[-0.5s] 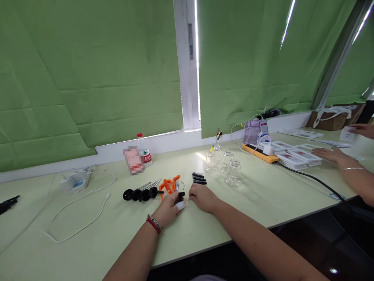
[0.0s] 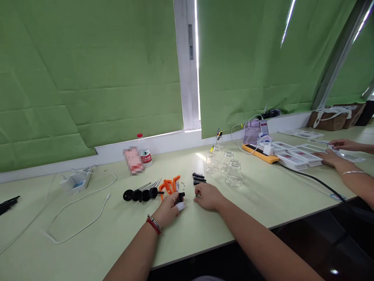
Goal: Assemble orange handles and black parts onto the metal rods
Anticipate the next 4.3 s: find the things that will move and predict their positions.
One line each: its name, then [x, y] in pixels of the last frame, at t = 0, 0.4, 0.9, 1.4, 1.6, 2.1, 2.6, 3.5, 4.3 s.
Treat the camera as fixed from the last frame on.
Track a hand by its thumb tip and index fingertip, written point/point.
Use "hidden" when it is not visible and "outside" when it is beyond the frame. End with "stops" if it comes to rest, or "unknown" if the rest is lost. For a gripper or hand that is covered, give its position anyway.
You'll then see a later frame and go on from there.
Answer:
black plastic tube part: [181, 196] [181, 196] [181, 196] [181, 198] [182, 198] [182, 197] [182, 198] [181, 198] [168, 198]
small metal spring: [195, 197] [190, 195] [188, 189] [184, 192] [184, 193] [184, 194] hidden hidden hidden
left hand: [186, 204]/[183, 204] [186, 203]/[183, 203] [187, 204]/[184, 204] [187, 204]/[184, 204] [187, 204]/[183, 204] [187, 203]/[183, 204] [187, 204]/[184, 205] [185, 202]/[183, 195] [168, 201]/[169, 201]
right hand: [196, 200]/[197, 196] [191, 194]/[191, 195] [190, 183]/[189, 185] [188, 187]/[185, 190] [188, 189]/[184, 191] [187, 191]/[183, 193] [187, 190]/[184, 193] [186, 199]/[176, 196] [200, 183]/[194, 179]

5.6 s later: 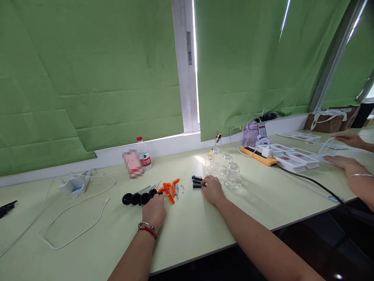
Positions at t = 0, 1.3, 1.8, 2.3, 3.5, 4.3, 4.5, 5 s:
black plastic tube part: [198, 186] [197, 186] [186, 202] [181, 208] stops
left hand: [159, 204]/[164, 202] [165, 199]/[170, 197] [177, 209]/[185, 201] [177, 201]/[180, 205] [181, 208]/[180, 206] [183, 207]/[182, 208] stops
right hand: [204, 186]/[201, 185] [201, 187]/[198, 187] [190, 202]/[186, 202] [202, 187]/[197, 186] [196, 191]/[190, 191] [194, 195]/[186, 195] [195, 195]/[186, 195] [196, 193]/[189, 193]

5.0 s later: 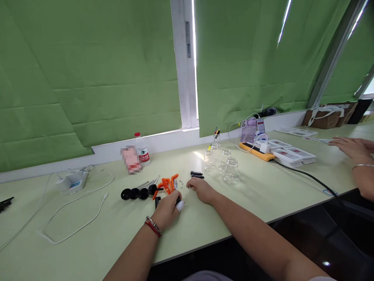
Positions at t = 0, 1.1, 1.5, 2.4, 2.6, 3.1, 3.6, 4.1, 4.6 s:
small metal spring: [190, 188] [196, 186] [196, 186] [198, 183] [198, 184] [197, 186] [185, 188] [180, 192] [181, 193]
right hand: [194, 188]/[187, 188] [199, 186]/[195, 184] [198, 186]/[195, 183] [203, 185]/[196, 183] [201, 185]/[197, 185] [198, 186]/[197, 189] [187, 187]/[186, 190] [183, 191]/[181, 196] [183, 192]/[180, 196]

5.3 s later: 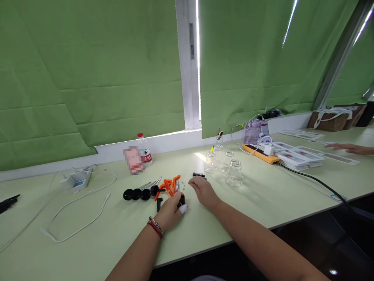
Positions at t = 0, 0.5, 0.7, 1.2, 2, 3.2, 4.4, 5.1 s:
left hand: [185, 207]/[185, 204] [185, 206]/[185, 203] [185, 206]/[185, 204] [184, 207]/[185, 203] [185, 207]/[186, 203] [172, 202]/[176, 202] [164, 199]/[167, 198] [173, 199]/[178, 196]
right hand: [192, 184]/[189, 186] [200, 188]/[194, 185] [193, 186]/[187, 181] [186, 195]/[178, 191] [185, 200]/[182, 202] [191, 190]/[188, 193] [205, 183]/[201, 178] [204, 186]/[201, 184]

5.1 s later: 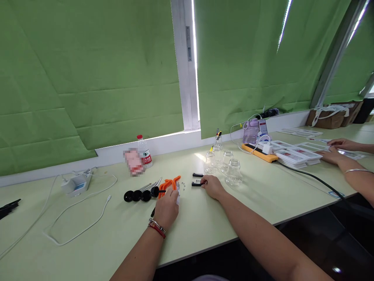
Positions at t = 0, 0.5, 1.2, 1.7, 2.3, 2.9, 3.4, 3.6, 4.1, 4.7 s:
black plastic tube part: [197, 184] [190, 199] [181, 199] stops
small metal spring: hidden [199, 181] [199, 181] [196, 186] hidden hidden [194, 190] [194, 190] [193, 193] [192, 196]
left hand: [173, 200]/[178, 197] [187, 207]/[188, 198] [183, 198]/[184, 198] [185, 202]/[184, 203] [185, 204]/[184, 204] stops
right hand: [204, 186]/[201, 184] [197, 198]/[195, 196] [205, 181]/[200, 177] [201, 185]/[196, 185] [198, 192]/[191, 192] [196, 194]/[184, 192] [197, 191]/[193, 190] [197, 191]/[192, 191] [196, 194]/[191, 194] [196, 197]/[191, 197]

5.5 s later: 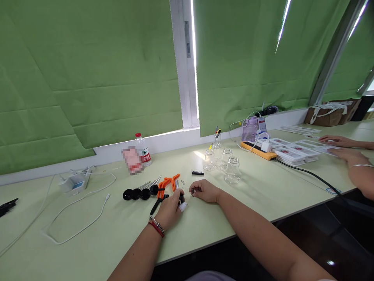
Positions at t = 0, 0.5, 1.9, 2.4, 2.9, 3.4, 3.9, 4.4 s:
small metal spring: [191, 194] [191, 194] [192, 194] [186, 191] [183, 193] [183, 193] hidden hidden
right hand: [195, 195]/[190, 194] [195, 195]/[190, 194] [194, 195]/[192, 197] [188, 189]/[186, 193] [185, 192]/[182, 196] [185, 192]/[183, 196] [195, 188]/[191, 184] [193, 186]/[185, 183]

